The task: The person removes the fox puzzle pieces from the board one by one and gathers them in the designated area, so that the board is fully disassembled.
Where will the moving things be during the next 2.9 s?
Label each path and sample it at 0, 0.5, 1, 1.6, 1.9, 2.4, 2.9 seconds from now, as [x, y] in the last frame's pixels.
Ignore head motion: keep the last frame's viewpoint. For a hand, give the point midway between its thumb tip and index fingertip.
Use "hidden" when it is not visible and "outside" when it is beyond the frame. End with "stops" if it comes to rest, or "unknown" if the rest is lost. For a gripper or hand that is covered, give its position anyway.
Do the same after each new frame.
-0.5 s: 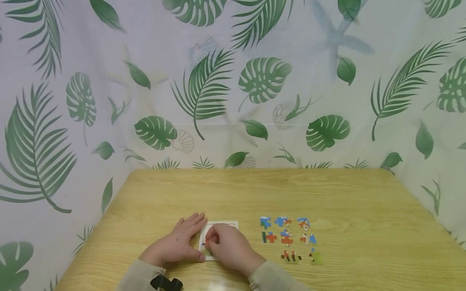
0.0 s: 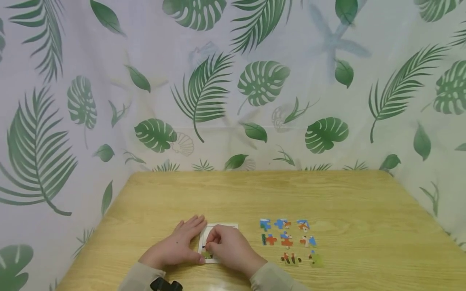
green and orange fox puzzle piece: [207, 252] [211, 246] [233, 237] [256, 240] [267, 251] [271, 257] [272, 260]
right hand: [217, 237] [220, 232] [240, 222] [260, 225] [269, 233] [272, 238] [274, 241]

